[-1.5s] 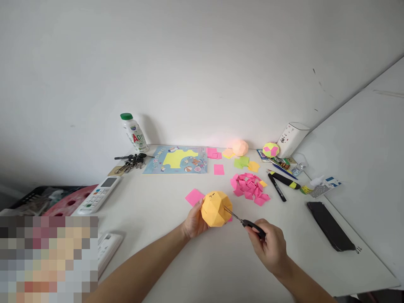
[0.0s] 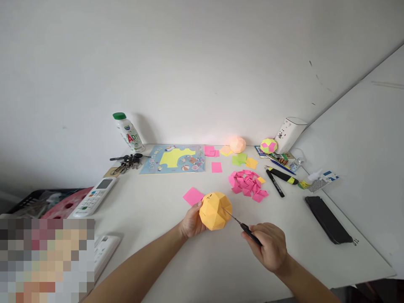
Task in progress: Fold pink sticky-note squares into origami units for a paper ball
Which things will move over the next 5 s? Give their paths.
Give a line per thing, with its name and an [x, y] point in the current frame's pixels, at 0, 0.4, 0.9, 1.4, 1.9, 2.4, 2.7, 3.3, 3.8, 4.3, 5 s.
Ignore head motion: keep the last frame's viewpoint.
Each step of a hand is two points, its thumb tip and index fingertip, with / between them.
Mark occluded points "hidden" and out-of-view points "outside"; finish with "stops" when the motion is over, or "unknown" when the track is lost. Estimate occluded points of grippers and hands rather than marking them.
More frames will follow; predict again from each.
yellow-orange origami ball: [215, 210] [216, 212] [216, 211] [216, 216] [217, 223] [217, 219] [216, 219] [212, 225] [211, 232] [219, 214] [228, 222]
black-handled scissors: [244, 227] [245, 225] [246, 223] [246, 229] [247, 233] [245, 231] [249, 230] [249, 221] [245, 228] [249, 214] [259, 194]
left hand: [203, 201]/[221, 199] [204, 203]/[220, 199] [205, 211]/[222, 200] [203, 212]/[221, 203] [204, 220]/[223, 207] [204, 218]/[222, 201] [204, 217]/[222, 202] [201, 207]/[224, 210] [203, 212]/[225, 218] [207, 218]/[219, 196] [228, 244]/[228, 203]
right hand: [248, 233]/[251, 239] [249, 230]/[251, 236] [247, 227]/[255, 235] [246, 232]/[260, 244] [248, 236]/[263, 248] [246, 234]/[258, 254] [249, 231]/[262, 250] [253, 215]/[266, 218] [249, 216]/[255, 219] [254, 206]/[262, 213] [265, 200]/[270, 207]

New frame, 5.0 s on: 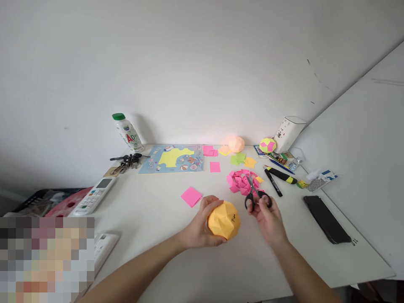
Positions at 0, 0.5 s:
yellow-orange origami ball: [224, 221] [232, 228]
black-handled scissors: [255, 193] [245, 197]
left hand: [223, 243]/[224, 202] [238, 261]/[232, 212]
right hand: [261, 199]/[266, 206] [248, 209]/[252, 214]

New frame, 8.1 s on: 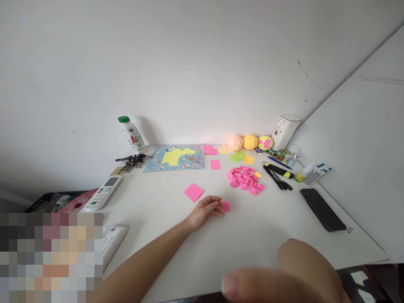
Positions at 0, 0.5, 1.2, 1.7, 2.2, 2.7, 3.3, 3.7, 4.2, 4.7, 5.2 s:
left hand: [218, 202]/[221, 200] [217, 202]/[220, 201] [214, 202]/[216, 202] [225, 213]/[223, 203] [224, 212]/[224, 209] [220, 214]/[227, 201] [219, 211]/[224, 205] [223, 215]/[229, 204] [224, 216]/[229, 204] [221, 208]/[221, 210] [219, 198]/[225, 208]

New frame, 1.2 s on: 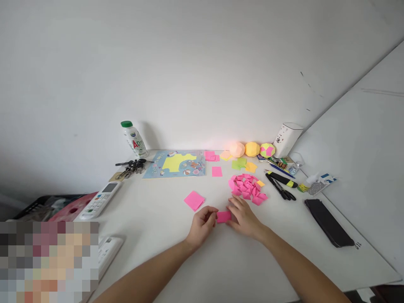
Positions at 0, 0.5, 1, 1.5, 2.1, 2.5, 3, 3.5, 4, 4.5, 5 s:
left hand: [216, 212]/[218, 212] [226, 224]/[225, 213] [225, 223]/[226, 220] [221, 224]/[229, 211] [220, 222]/[226, 215] [224, 226]/[231, 215] [226, 227]/[230, 214] [222, 219]/[222, 221] [220, 208]/[226, 219] [221, 210]/[228, 220] [222, 214]/[229, 220]
right hand: [227, 219]/[226, 210] [231, 217]/[231, 218] [229, 215]/[228, 216] [234, 214]/[231, 217] [232, 214]/[227, 219] [230, 219]/[225, 221] [230, 219]/[228, 223] [233, 217]/[227, 220] [233, 214]/[231, 218] [233, 217]/[225, 212] [231, 218]/[224, 213]

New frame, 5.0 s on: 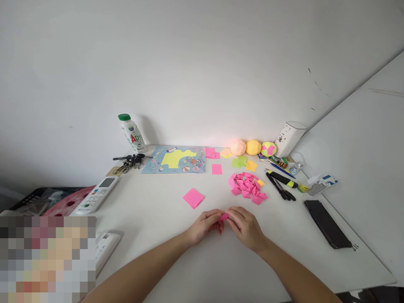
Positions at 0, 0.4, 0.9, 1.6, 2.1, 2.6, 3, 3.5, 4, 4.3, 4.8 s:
left hand: [222, 214]/[228, 220] [224, 219]/[231, 221] [223, 218]/[225, 219] [226, 219]/[228, 219] [227, 222]/[228, 221] [226, 219]/[226, 221] [227, 222]/[227, 223] [224, 218]/[225, 224] stops
right hand: [231, 218]/[224, 213] [232, 217]/[224, 213] [235, 221]/[224, 217] [226, 224]/[225, 231] [230, 218]/[227, 219] [230, 218]/[227, 216] stops

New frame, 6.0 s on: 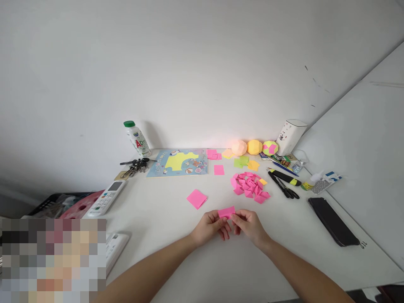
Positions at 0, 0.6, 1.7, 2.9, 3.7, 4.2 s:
pink sticky-note square: [227, 213] [227, 213] [227, 216] [235, 207] [230, 213] [229, 222]
right hand: [232, 214]/[234, 224] [232, 214]/[235, 224] [230, 222]/[232, 225] [238, 213]/[241, 220] [231, 217]/[233, 220] [230, 219]/[231, 217]

